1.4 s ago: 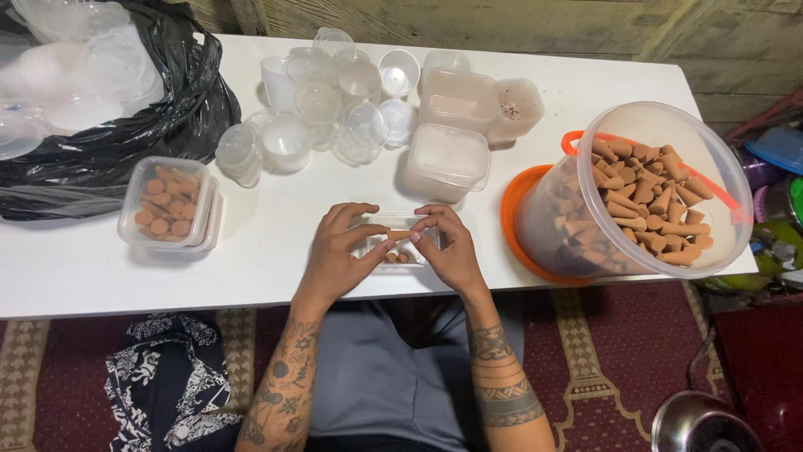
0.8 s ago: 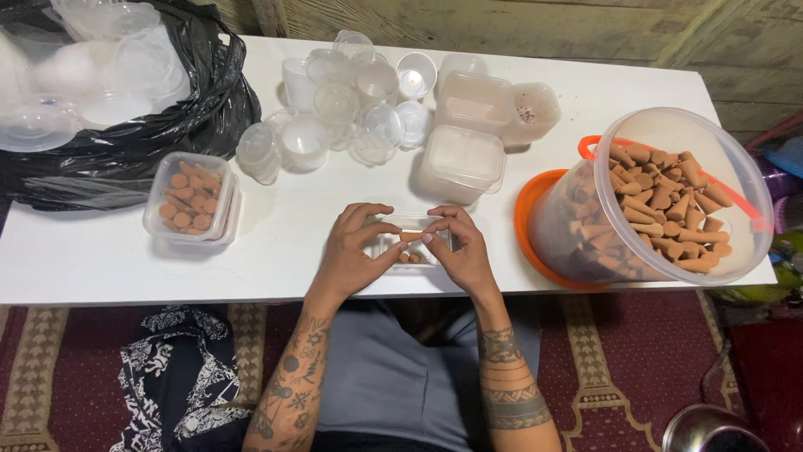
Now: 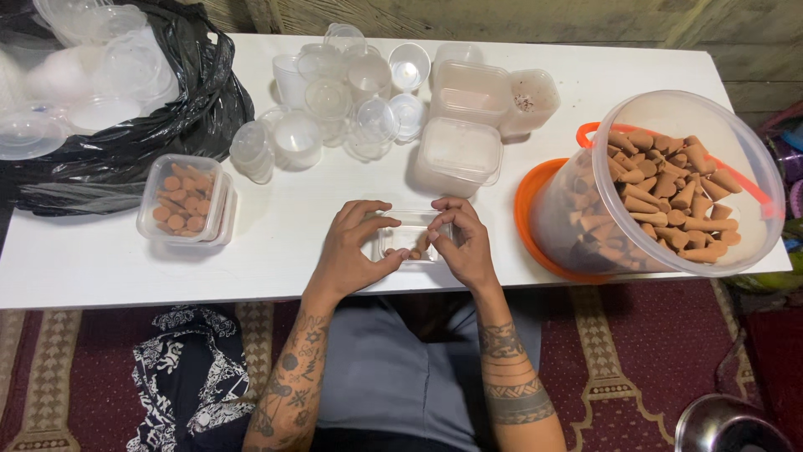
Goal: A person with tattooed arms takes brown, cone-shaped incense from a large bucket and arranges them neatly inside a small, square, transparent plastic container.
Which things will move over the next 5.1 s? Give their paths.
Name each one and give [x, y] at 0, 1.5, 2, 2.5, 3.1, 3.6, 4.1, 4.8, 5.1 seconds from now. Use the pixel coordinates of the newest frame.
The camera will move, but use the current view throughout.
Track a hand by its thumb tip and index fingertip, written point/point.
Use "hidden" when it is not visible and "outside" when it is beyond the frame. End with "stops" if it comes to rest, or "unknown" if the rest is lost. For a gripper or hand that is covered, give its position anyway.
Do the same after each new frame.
small clear plastic container: [408, 240] [409, 236] [424, 232] [406, 238] stops
left hand: [404, 253]/[400, 225] [415, 258]/[400, 211] [432, 265]/[444, 226] [430, 270]/[451, 224] [596, 278]/[630, 242] [712, 188]/[711, 179] [652, 182]/[667, 167] [666, 83]/[658, 80] [686, 93]/[680, 86]
right hand: [429, 233]/[431, 229] [449, 222]/[435, 220] [460, 209]/[444, 212] [464, 202]/[450, 202] [704, 305]/[704, 288] [736, 213]/[728, 195] [701, 158]/[686, 133] [627, 152]/[628, 139] [635, 148]/[625, 146]

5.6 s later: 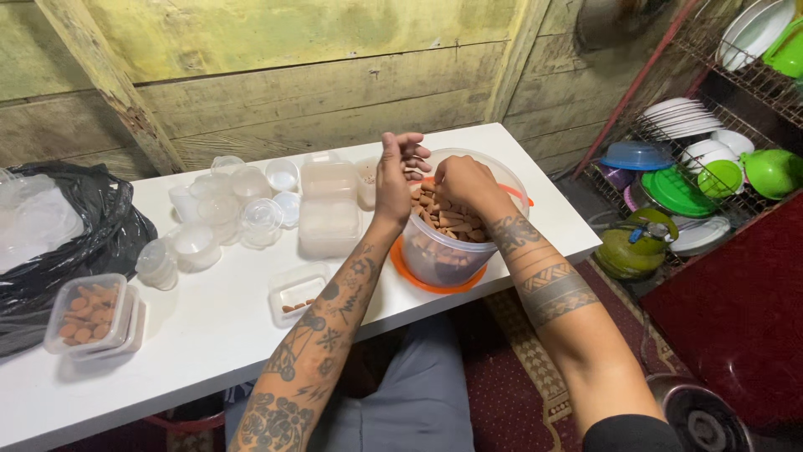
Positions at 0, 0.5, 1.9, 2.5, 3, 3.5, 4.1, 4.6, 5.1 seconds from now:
brown incense cone: hidden hidden [367, 241] [276, 285] [281, 298] [278, 293] [280, 302] stops
left hand: [383, 138]/[422, 138] [425, 194]/[422, 173] [363, 257]/[355, 236] [268, 286]/[269, 279] [276, 299]/[279, 296] [308, 306]/[286, 293] [284, 331]/[281, 305] [336, 307]/[331, 272] [472, 208]/[471, 203]
right hand: [435, 189]/[439, 184] [431, 196]/[425, 181] [365, 247]/[376, 222] [329, 268]/[340, 252] [362, 278]/[366, 268] [364, 278]/[365, 271] [362, 280]/[362, 274] [361, 284]/[359, 276] [454, 257]/[454, 248]

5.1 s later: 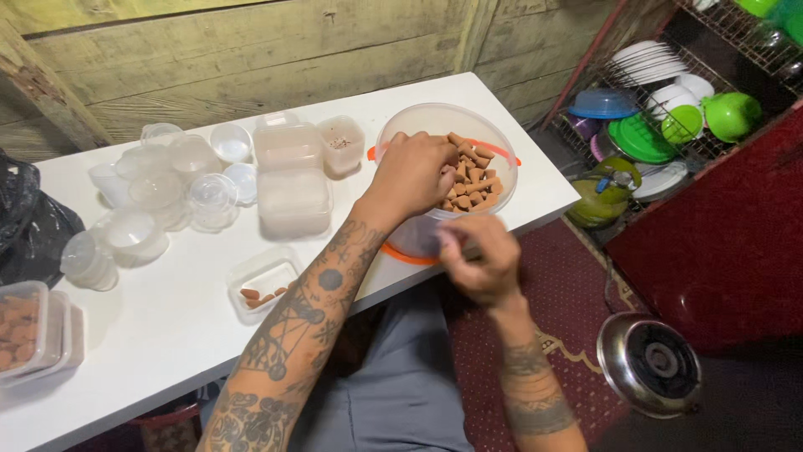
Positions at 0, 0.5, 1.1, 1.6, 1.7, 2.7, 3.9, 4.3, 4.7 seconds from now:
brown incense cone: hidden hidden hidden hidden hidden [404, 168] [253, 283] [263, 295] [263, 299]
left hand: [454, 173]/[451, 168] [445, 193]/[435, 185] [444, 177]/[441, 165] [440, 175]/[440, 157] [440, 174]/[441, 155] [376, 177]/[378, 160] [246, 288]/[249, 277] [267, 301]/[264, 295] [265, 304]/[265, 301]
right hand: [440, 232]/[441, 223] [478, 176]/[482, 178] [464, 176]/[467, 168] [462, 166]/[473, 149] [465, 156]/[477, 152] [415, 164]/[415, 155] [305, 262]/[307, 249] [318, 252]/[314, 243] [315, 254]/[312, 245]

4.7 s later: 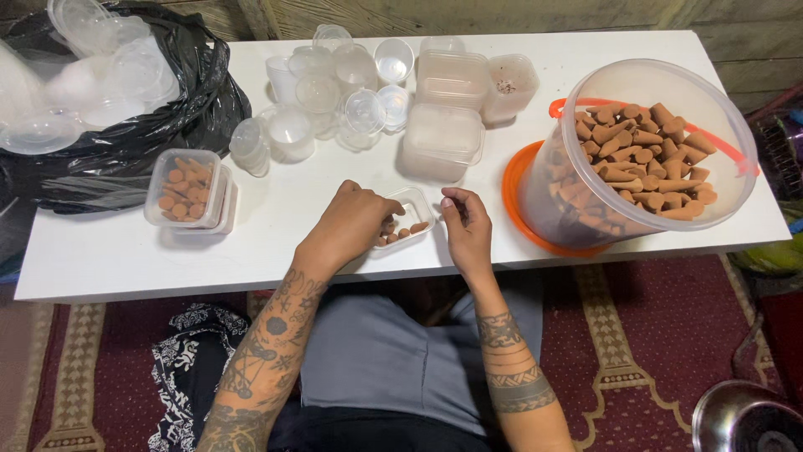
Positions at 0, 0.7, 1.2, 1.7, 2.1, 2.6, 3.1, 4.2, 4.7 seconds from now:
small clear plastic container: [404, 221] [404, 222] [404, 220] [394, 225] [393, 219] [396, 221] [389, 220] [423, 218] [412, 220]
left hand: [388, 233]/[388, 230] [392, 233]/[395, 221] [391, 224]/[399, 211] [397, 267]/[376, 218] [402, 248]/[381, 226] [399, 252]/[383, 214] [390, 247]/[378, 202] [432, 244]/[409, 188] [632, 132]/[654, 112]
right hand: [447, 199]/[445, 189] [438, 203]/[436, 197] [439, 203]/[435, 197] [432, 207]/[431, 200] [432, 207]/[429, 200] [430, 211]/[429, 203] [429, 205]/[426, 199] [458, 207]/[459, 195] [754, 137]/[752, 124]

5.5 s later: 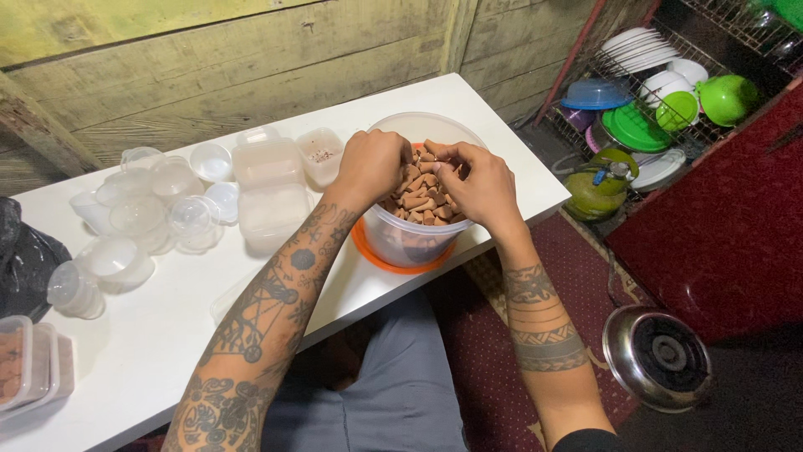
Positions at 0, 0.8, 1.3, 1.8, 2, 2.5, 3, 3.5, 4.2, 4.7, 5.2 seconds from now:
small clear plastic container: [227, 305] [227, 305] [227, 305] [240, 307] [241, 308] [232, 309] [234, 309] [236, 311] [253, 314] [234, 326] [234, 326]
brown incense cone: [429, 167] [237, 274] [251, 308] [264, 302] [261, 302] [266, 309] stops
left hand: [403, 167]/[407, 163] [227, 280]/[224, 271] [246, 303]/[247, 298] [258, 307]/[257, 302] [253, 303]/[254, 284] [266, 332]/[231, 284] [258, 338]/[234, 286] [252, 341]/[235, 286] [264, 346]/[227, 289] [384, 252]/[371, 197] [392, 235]/[401, 226]
right hand: [438, 166]/[440, 157] [302, 267]/[299, 255] [281, 280]/[278, 259] [279, 285]/[278, 263] [278, 284]/[278, 262] [281, 289]/[269, 274] [278, 291]/[266, 285] [267, 296]/[267, 308] [303, 285]/[300, 269] [460, 146]/[461, 135] [461, 200]/[465, 199]

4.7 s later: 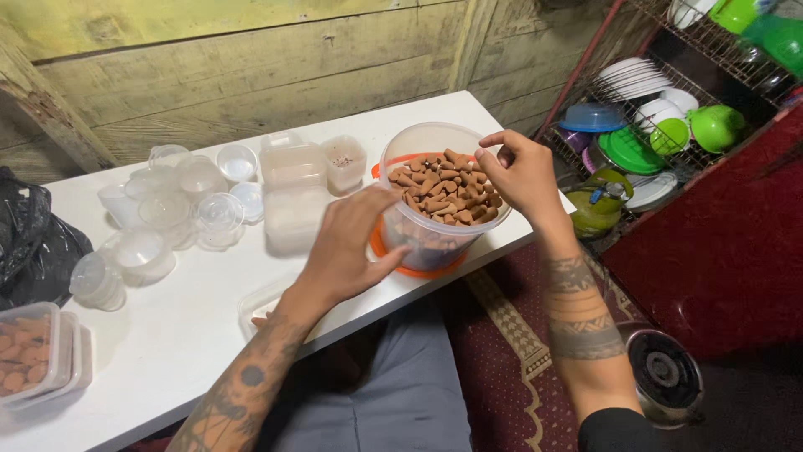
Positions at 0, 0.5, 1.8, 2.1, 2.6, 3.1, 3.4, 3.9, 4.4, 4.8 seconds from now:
small clear plastic container: [261, 311] [261, 311] [261, 311] [261, 311] [261, 311] [261, 311] [267, 322] [263, 314] [270, 308] [277, 305]
large clear bucket of incense cones: [442, 192] [435, 202] [416, 218] stops
round orange bucket lid: [418, 240] [418, 240] [394, 259] stops
brown incense cone: hidden hidden hidden hidden [412, 198] [314, 299] [294, 302] stops
left hand: [409, 252]/[401, 199] [415, 237]/[423, 229] [386, 205]/[395, 202] [387, 204]/[399, 201] [404, 214]/[405, 200] [281, 314]/[254, 289] [276, 334]/[247, 303] [286, 330]/[267, 300] [296, 336]/[278, 306] [299, 336]/[283, 304]
right hand: [481, 157]/[482, 146] [480, 207]/[482, 207] [417, 223]/[415, 218] [411, 229]/[409, 222] [427, 193]/[423, 181] [328, 294]/[322, 293] [302, 294]/[299, 291] [299, 306]/[295, 303] [299, 294]/[292, 292] [310, 302]/[294, 296]

